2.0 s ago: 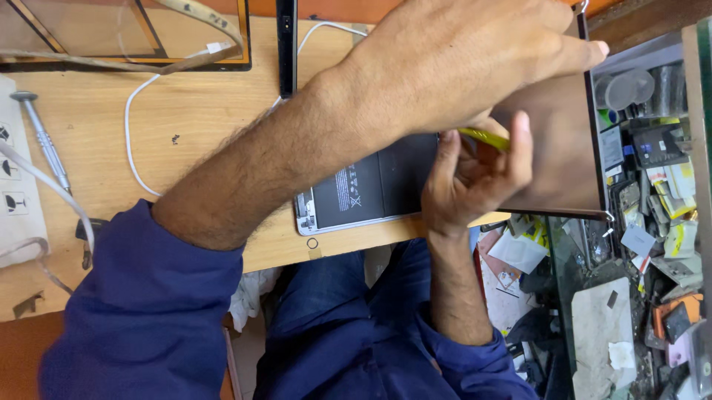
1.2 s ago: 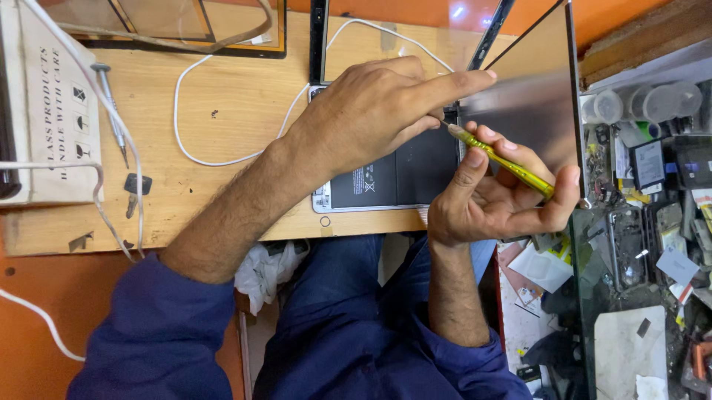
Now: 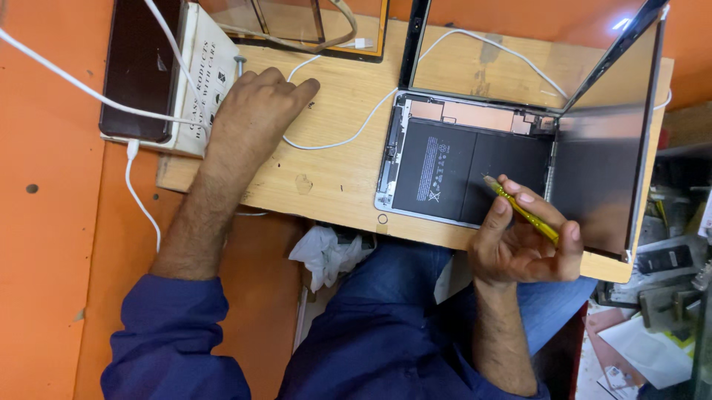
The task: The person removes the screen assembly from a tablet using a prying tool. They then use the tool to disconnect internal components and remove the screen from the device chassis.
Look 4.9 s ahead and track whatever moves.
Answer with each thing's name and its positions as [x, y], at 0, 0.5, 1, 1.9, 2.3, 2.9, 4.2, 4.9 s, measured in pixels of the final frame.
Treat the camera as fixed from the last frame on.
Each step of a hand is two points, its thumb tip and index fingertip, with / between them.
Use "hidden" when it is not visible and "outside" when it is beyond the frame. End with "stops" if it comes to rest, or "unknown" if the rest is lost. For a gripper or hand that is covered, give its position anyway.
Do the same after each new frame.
yellow-green screwdriver: [525, 212] [523, 216] [543, 244] [537, 266] [535, 271] [535, 274] [515, 285] [459, 327]
black tablet LCD panel: [604, 156] [605, 157] [636, 176] [601, 166] [590, 163] [593, 163] [479, 163] [355, 308]
left hand: [287, 107]/[305, 86] [286, 105]/[305, 78] [428, 149]/[441, 141] [528, 118]/[514, 143] [500, 103]/[518, 142] [489, 103]/[519, 144] [438, 128]/[462, 123] [301, 233]/[337, 232]
right hand: [506, 200]/[572, 226] [506, 202]/[571, 231] [520, 233]/[626, 262] [525, 270]/[645, 262] [528, 277]/[628, 257] [529, 279]/[628, 256] [509, 296]/[549, 247] [482, 314]/[433, 304]

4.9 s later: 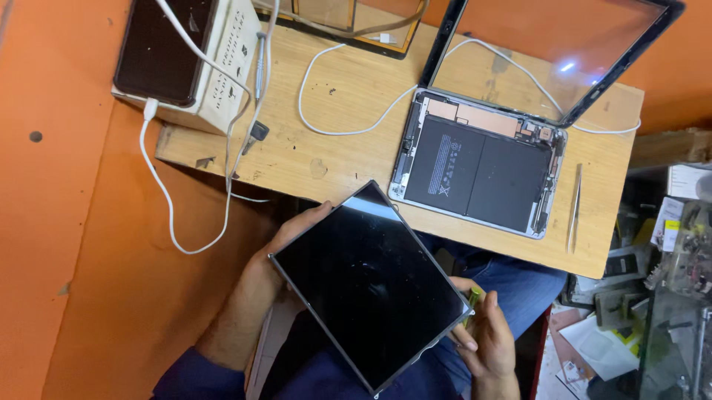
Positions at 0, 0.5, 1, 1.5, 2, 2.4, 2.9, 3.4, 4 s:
yellow-green screwdriver: [472, 304] [466, 283] [406, 195] [365, 167] [354, 167] [372, 181] [599, 199] [632, 235] [624, 236]
black tablet LCD panel: [369, 286] [373, 253] [329, 143] [298, 108] [291, 103] [299, 104] [311, 106] stops
left hand: [327, 205]/[357, 209] [316, 143]/[369, 171] [211, 156]/[250, 130] [267, 184]/[215, 143] [289, 187]/[235, 140] [292, 185]/[258, 144] [468, 193]/[464, 187] [539, 139]/[536, 131] [537, 139]/[537, 129]
right hand: [494, 292]/[446, 283] [455, 289]/[439, 263] [384, 195]/[385, 169] [334, 166]/[341, 139] [331, 168]/[336, 140] [352, 188]/[364, 156] [581, 188]/[586, 182] [616, 219]/[616, 209] [608, 219]/[610, 209]

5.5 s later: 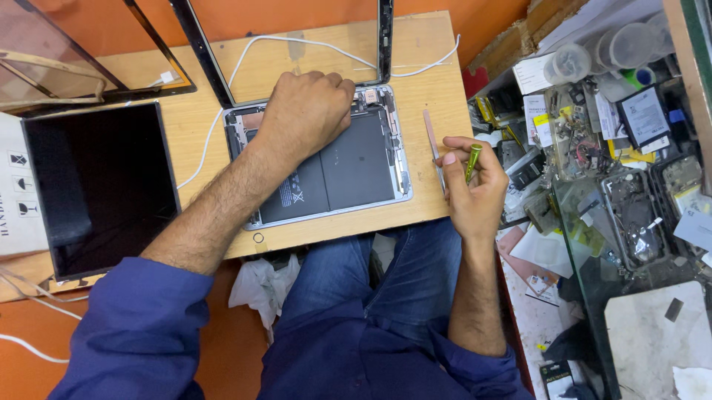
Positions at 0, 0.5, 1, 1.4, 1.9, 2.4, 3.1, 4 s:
yellow-green screwdriver: [472, 162] [471, 164] [404, 110] [383, 104] [386, 102] [386, 101] [384, 97] [419, 26]
left hand: [341, 108]/[335, 99] [340, 99]/[332, 98] [352, 115]/[358, 115] [349, 103]/[355, 117] [342, 96]/[354, 110] [336, 106]/[342, 112] [336, 115]/[344, 114] [221, 86]/[192, 66]
right hand: [448, 155]/[449, 142] [449, 157]/[449, 144] [385, 113]/[386, 98] [366, 109]/[367, 96] [367, 108]/[370, 97] [370, 105]/[372, 98] [368, 103]/[372, 97] [398, 25]/[398, 19]

